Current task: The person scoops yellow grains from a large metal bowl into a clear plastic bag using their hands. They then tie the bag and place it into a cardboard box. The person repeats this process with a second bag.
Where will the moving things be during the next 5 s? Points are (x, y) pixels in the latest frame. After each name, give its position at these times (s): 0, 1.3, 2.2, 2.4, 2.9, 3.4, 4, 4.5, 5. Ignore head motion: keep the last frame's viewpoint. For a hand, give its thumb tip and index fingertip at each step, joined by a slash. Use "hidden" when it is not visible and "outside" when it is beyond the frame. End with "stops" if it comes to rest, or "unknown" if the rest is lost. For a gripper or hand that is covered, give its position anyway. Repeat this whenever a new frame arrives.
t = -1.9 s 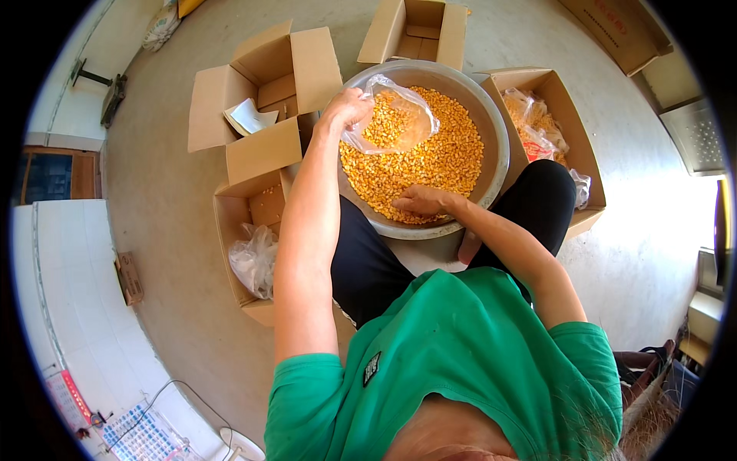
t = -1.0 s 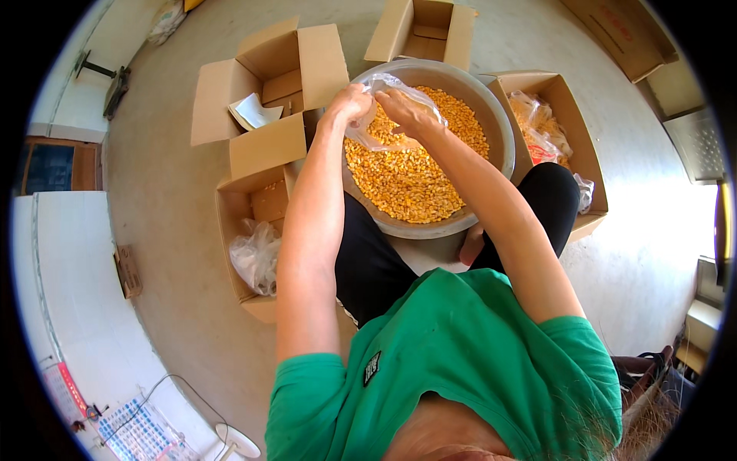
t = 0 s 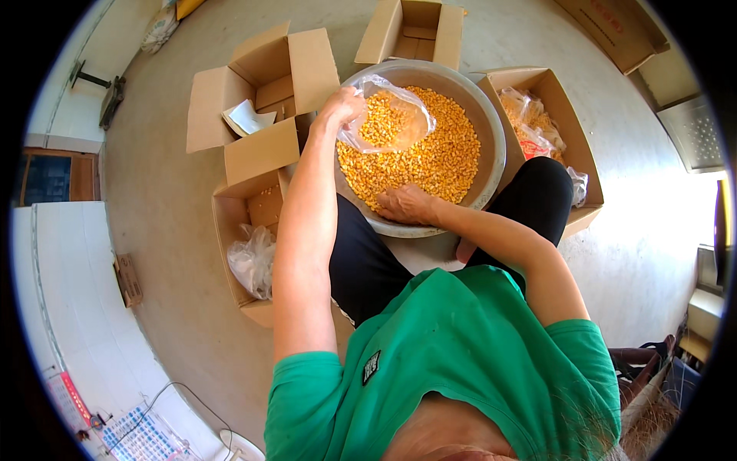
right hand: (383, 212)/(389, 204) (387, 196)/(393, 203) (374, 108)/(377, 114) (371, 111)/(378, 106) (427, 180)/(433, 181) (411, 207)/(420, 206) (398, 209)/(408, 207) (395, 200)/(404, 207) (387, 166)/(401, 180)

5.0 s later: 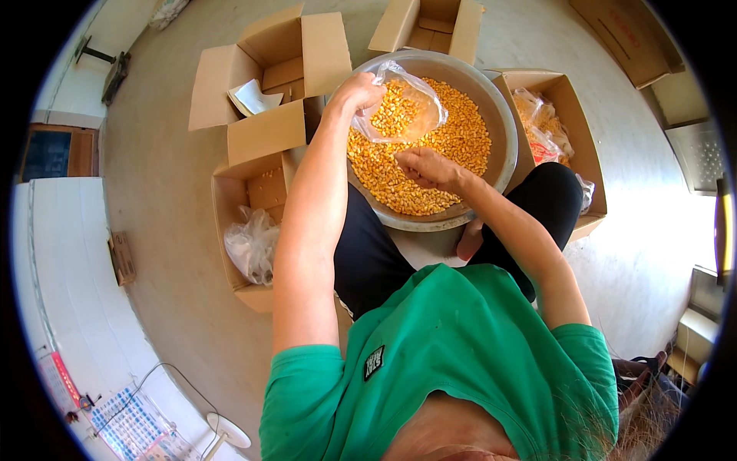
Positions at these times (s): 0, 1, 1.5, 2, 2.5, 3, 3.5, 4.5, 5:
right hand: (397, 156)/(410, 171) (377, 168)/(376, 167) (371, 191)/(373, 188) (399, 206)/(408, 199) (400, 200)/(400, 209) (395, 180)/(407, 192) (387, 89)/(388, 96) (422, 180)/(434, 182) (401, 204)/(413, 203)

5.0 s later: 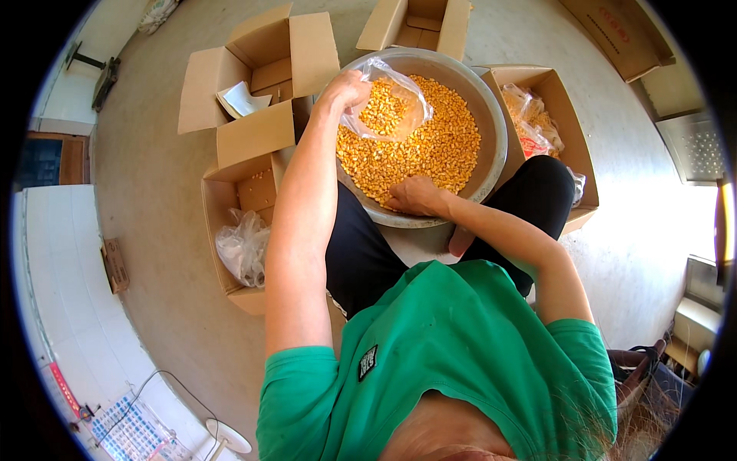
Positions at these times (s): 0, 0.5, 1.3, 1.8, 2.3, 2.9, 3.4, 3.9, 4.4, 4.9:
right hand: (391, 202)/(403, 200) (389, 198)/(396, 199) (386, 169)/(393, 179) (382, 97)/(379, 96) (444, 124)/(443, 123) (450, 168)/(451, 168) (409, 200)/(417, 200) (399, 192)/(409, 191) (393, 190)/(397, 200) (382, 130)/(388, 143)

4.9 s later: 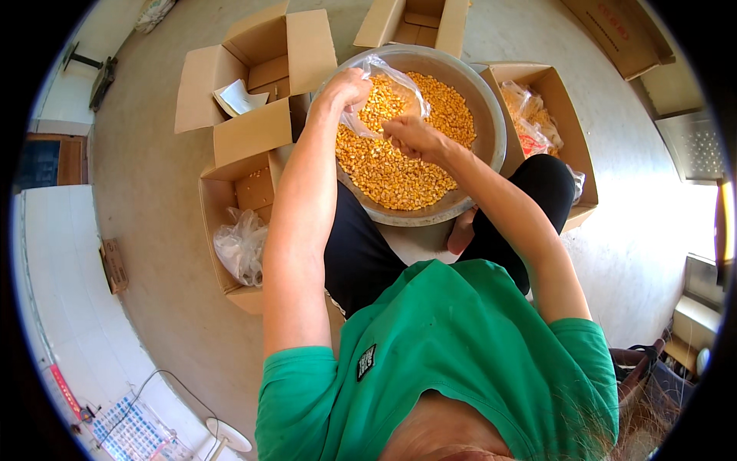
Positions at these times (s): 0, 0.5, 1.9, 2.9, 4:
right hand: (381, 127)/(388, 140) (382, 95)/(382, 109) (383, 198)/(394, 194) (380, 147)/(386, 161) (437, 167)/(444, 168)

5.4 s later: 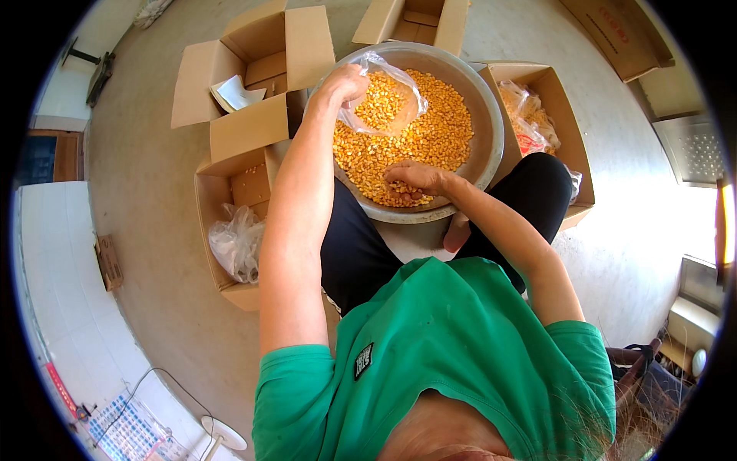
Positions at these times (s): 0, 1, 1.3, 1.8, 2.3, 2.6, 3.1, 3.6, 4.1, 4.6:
right hand: (384, 180)/(388, 192) (377, 85)/(372, 93) (419, 143)/(427, 146) (399, 175)/(410, 177) (366, 194)/(375, 191) (396, 199)/(405, 197) (400, 176)/(407, 186) (389, 157)/(391, 167) (370, 86)/(372, 90) (431, 173)/(437, 172)

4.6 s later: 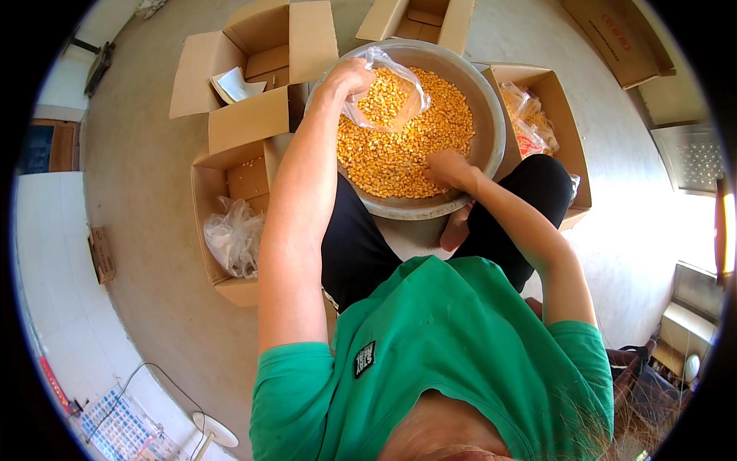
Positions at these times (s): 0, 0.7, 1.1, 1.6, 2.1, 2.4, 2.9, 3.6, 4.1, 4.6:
right hand: (430, 171)/(437, 171) (361, 189)/(368, 187) (385, 196)/(394, 197) (386, 184)/(390, 193) (386, 144)/(386, 154) (375, 80)/(372, 84) (360, 155)/(363, 156) (408, 170)/(407, 165) (389, 194)/(398, 192) (380, 195)/(386, 195)

